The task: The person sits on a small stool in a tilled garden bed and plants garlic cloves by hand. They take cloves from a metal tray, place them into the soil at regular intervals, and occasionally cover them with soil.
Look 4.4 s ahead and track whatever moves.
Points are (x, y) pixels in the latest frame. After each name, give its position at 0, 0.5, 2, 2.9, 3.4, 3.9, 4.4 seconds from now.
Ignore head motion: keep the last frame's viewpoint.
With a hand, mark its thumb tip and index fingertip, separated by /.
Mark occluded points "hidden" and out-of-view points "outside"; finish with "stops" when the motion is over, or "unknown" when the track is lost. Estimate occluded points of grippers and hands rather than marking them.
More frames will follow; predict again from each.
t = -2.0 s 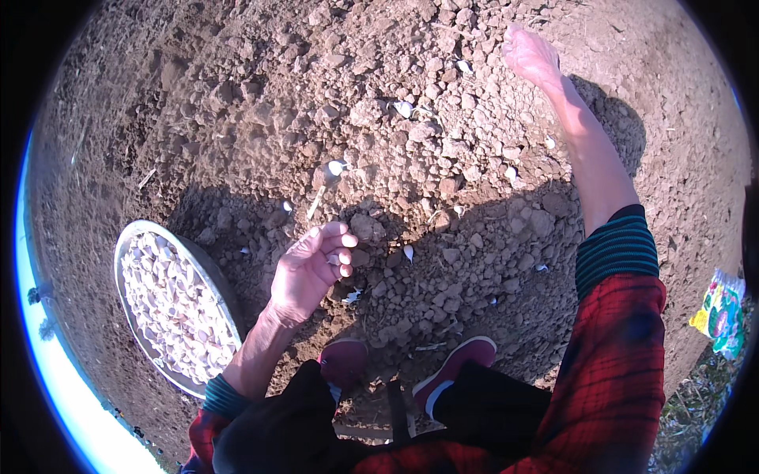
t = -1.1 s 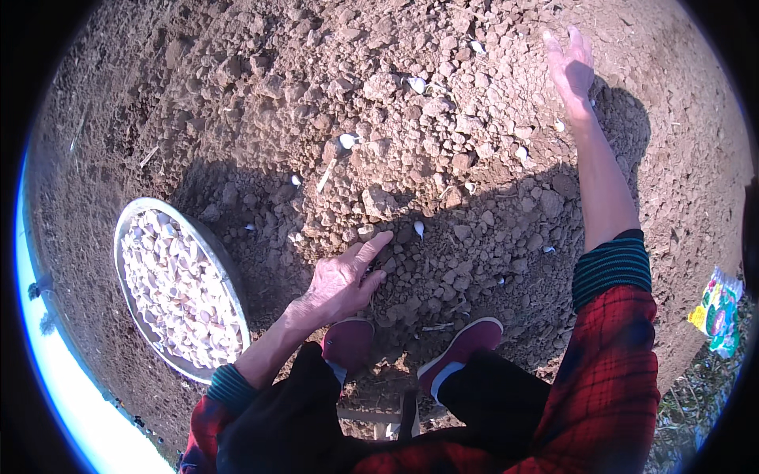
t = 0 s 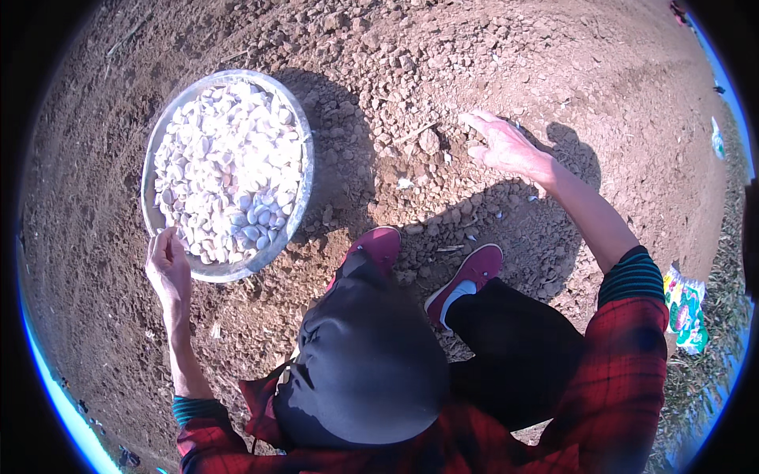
left hand: (183, 235)/(181, 224) (374, 167)/(381, 125) (430, 148)/(432, 127) (435, 230)/(434, 224) (416, 140)/(436, 163) (437, 181)/(436, 198) (417, 141)/(426, 155)
right hand: (471, 154)/(463, 117) (479, 190)/(501, 159) (542, 185)/(564, 179) (490, 212)/(505, 193) (448, 228)/(450, 220) (442, 214)/(443, 208) (550, 191)/(549, 191)

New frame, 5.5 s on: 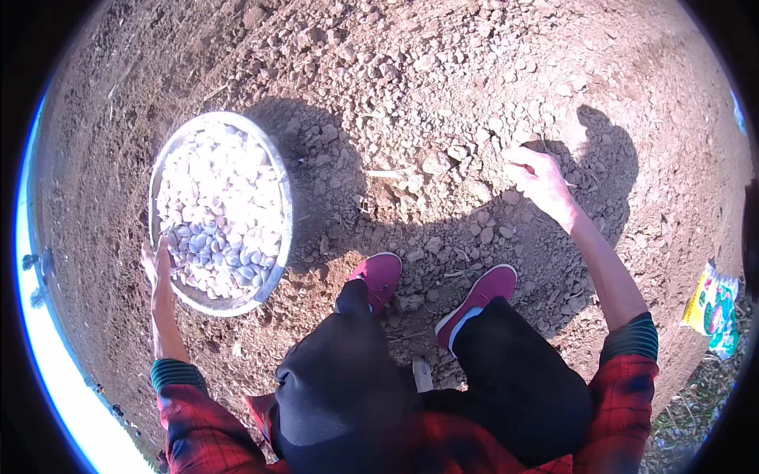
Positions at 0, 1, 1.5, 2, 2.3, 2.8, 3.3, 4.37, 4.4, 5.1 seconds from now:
round metal tray of garlic cloves: (221, 213) (413, 85) (476, 82) stops
handful of garlic cloves: hidden hidden hidden hidden hidden (465, 98) (462, 91) (517, 335) (515, 334) (502, 282)
white garlic clove: hidden hidden hidden hidden (560, 209) (549, 203) (560, 193) hidden hidden (516, 299)
left hand: (161, 235)/(141, 237) (279, 68)/(294, 79) (276, 119)/(265, 106) (271, 198)/(263, 167) (424, 99)/(426, 62) (478, 102)/(472, 86) (490, 45)/(493, 58) (542, 319)/(538, 334) (541, 317)/(537, 332) (516, 259)/(526, 270)
right hand: (509, 171)/(504, 159) (544, 53)/(543, 65) (597, 149)/(591, 149) (569, 246)/(567, 241) (571, 201)/(569, 191) (546, 204)/(543, 196) (558, 200)/(556, 187) (536, 337)/(536, 332) (539, 338)/(537, 334) (510, 302)/(514, 299)

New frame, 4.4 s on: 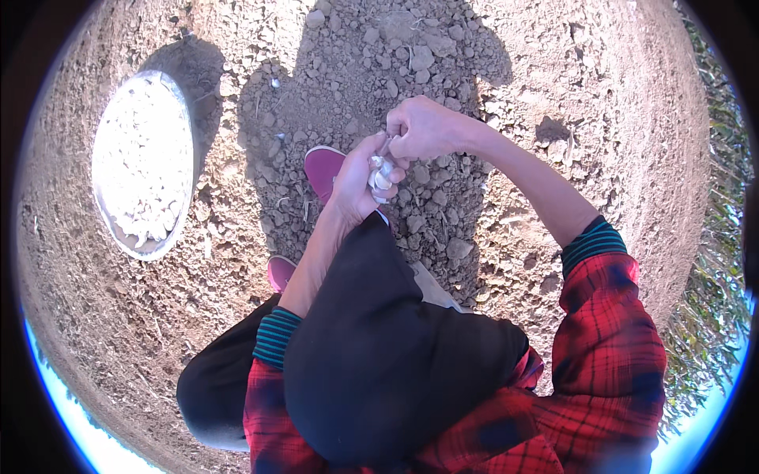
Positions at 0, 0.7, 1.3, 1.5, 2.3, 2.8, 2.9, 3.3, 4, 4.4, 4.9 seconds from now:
handful of garlic cloves: (381, 175) (318, 170) (326, 162) (330, 155) (326, 145) (328, 145) (329, 146) (332, 149) (334, 146) stops
left hand: (378, 133)/(396, 143) (301, 146)/(318, 137) (304, 141)/(322, 129) (305, 134)/(322, 124) (306, 129)/(321, 119) (308, 129)/(325, 118) (308, 129)/(325, 119) (311, 132)/(330, 121) (313, 131)/(331, 119) (313, 128)/(332, 116) (310, 126)/(340, 113)
right hand: (396, 148)/(401, 143) (394, 142)/(392, 136) (398, 135)/(403, 126) (372, 148)/(373, 142) (380, 96)/(383, 93) (383, 92)/(384, 89) (388, 93)/(388, 89) (400, 143)/(402, 139) (408, 138)/(407, 133) (399, 140)/(403, 134) (356, 132)/(358, 119)

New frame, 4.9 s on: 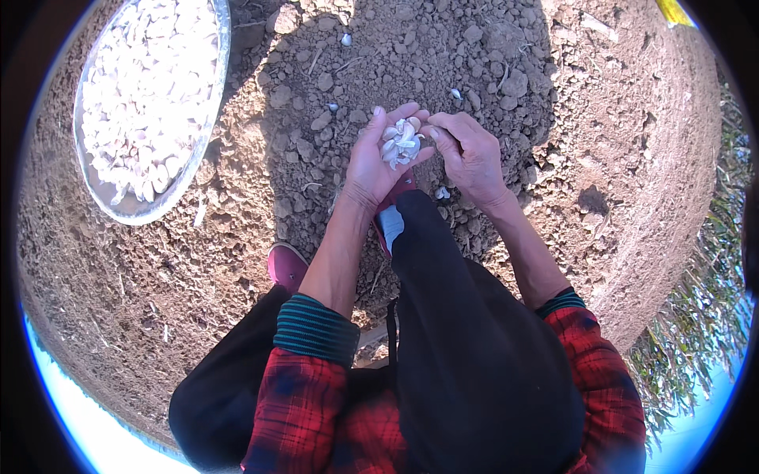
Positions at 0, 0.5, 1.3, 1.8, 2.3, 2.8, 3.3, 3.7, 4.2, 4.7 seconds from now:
handful of garlic cloves: (401, 143) (406, 154) (403, 126) (399, 120) (396, 124) (395, 124) (388, 122) (394, 114) (452, 197) (422, 181)
white garlic clove: hidden hidden hidden hidden hidden hidden hidden hidden (477, 193) (520, 189)
left hand: (376, 109)/(413, 107) (398, 115)/(421, 118) (388, 96)/(414, 96) (376, 91)/(408, 87) (380, 94)/(405, 93) (381, 97)/(405, 97) (370, 92)/(399, 90) (373, 81)/(407, 80) (454, 172)/(468, 176) (421, 156)/(434, 160)
right hand: (432, 140)/(438, 126) (417, 146)/(418, 131) (470, 55)/(469, 47) (447, 59)/(449, 47) (406, 136)/(403, 115) outside outside (425, 93)/(424, 82) (480, 194)/(482, 187) (518, 186)/(524, 188)

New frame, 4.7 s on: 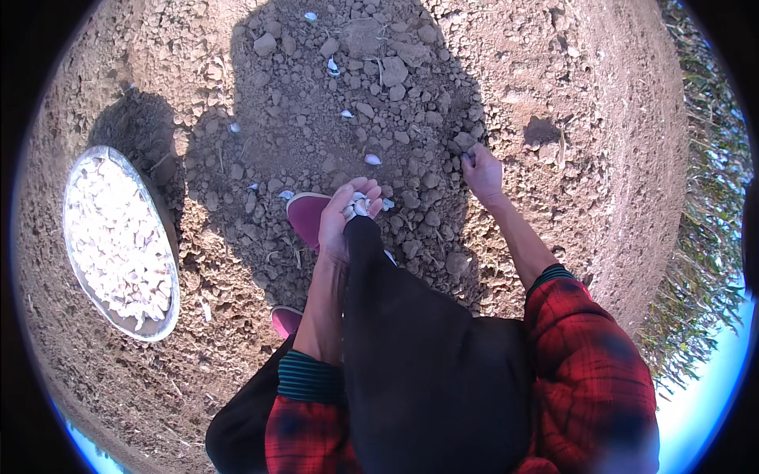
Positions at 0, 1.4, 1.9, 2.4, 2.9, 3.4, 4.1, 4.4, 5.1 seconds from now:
handful of garlic cloves: (358, 206) (362, 193) (354, 181) (359, 190) (348, 193) (341, 172) (341, 182) (331, 186) (295, 197)
white garlic clove: hidden hidden hidden (367, 155) hidden hidden (434, 46) stops
white garlic clove: hidden hidden hidden hidden hidden hidden (374, 71) (424, 7) hidden
left hand: (345, 185)/(361, 181) (345, 164)/(367, 160) (324, 151)/(359, 139) (333, 154)/(366, 149) (329, 159)/(355, 152) (299, 142)/(343, 126) (299, 149)/(345, 137) (290, 155)/(331, 143) (258, 165)/(292, 153)
right hand: (464, 156)/(471, 155) (457, 97)/(458, 94) (442, 95)/(439, 87) (375, 157)/(370, 138) (441, 46)/(442, 45) (412, 68)/(409, 61) (374, 78)/(371, 75) (420, 5)/(423, 1) (389, 77)/(394, 35)

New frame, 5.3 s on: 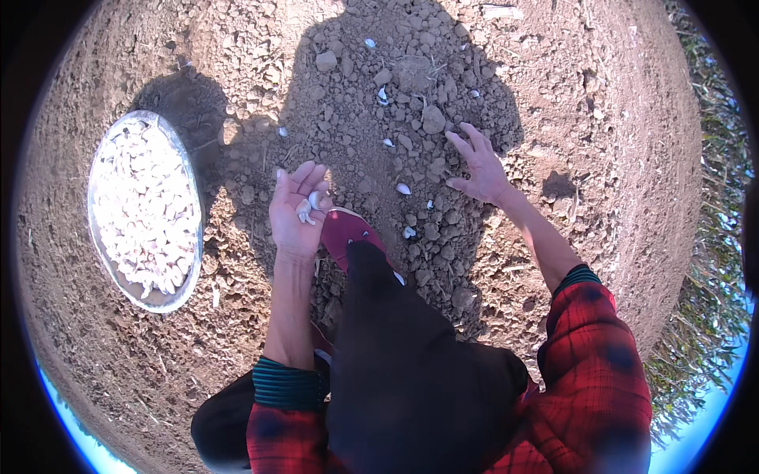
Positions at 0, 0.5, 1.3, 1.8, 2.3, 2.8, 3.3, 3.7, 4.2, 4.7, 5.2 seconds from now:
handful of garlic cloves: (308, 207) (247, 239) (139, 427) hidden hidden hidden hidden hidden hidden hidden hidden
small wooden stool: (357, 375) (357, 375) (357, 375) (357, 375) (357, 375) (357, 375) (357, 375) (357, 375) (361, 398) (366, 421) (370, 443)
left hand: (277, 172)/(310, 165) (212, 195)/(242, 180) (99, 390)/(110, 385) (100, 413)/(117, 420) (122, 462)/(143, 473) (129, 464)/outside (126, 458)/(142, 470) (125, 455)/(142, 465) (154, 439)/(185, 456) (216, 331)/(241, 357) (289, 311)/(312, 327)
right hand: (451, 180)/(449, 133) (444, 230)/(450, 184) (417, 188)/(413, 154) (313, 139)/(295, 109) (422, 182)/(410, 159) (462, 266)/(460, 247) (484, 260)/(473, 244) (473, 195)/(462, 178) (445, 305)/(446, 297) (424, 310)/(434, 303) (442, 367)/(459, 357)

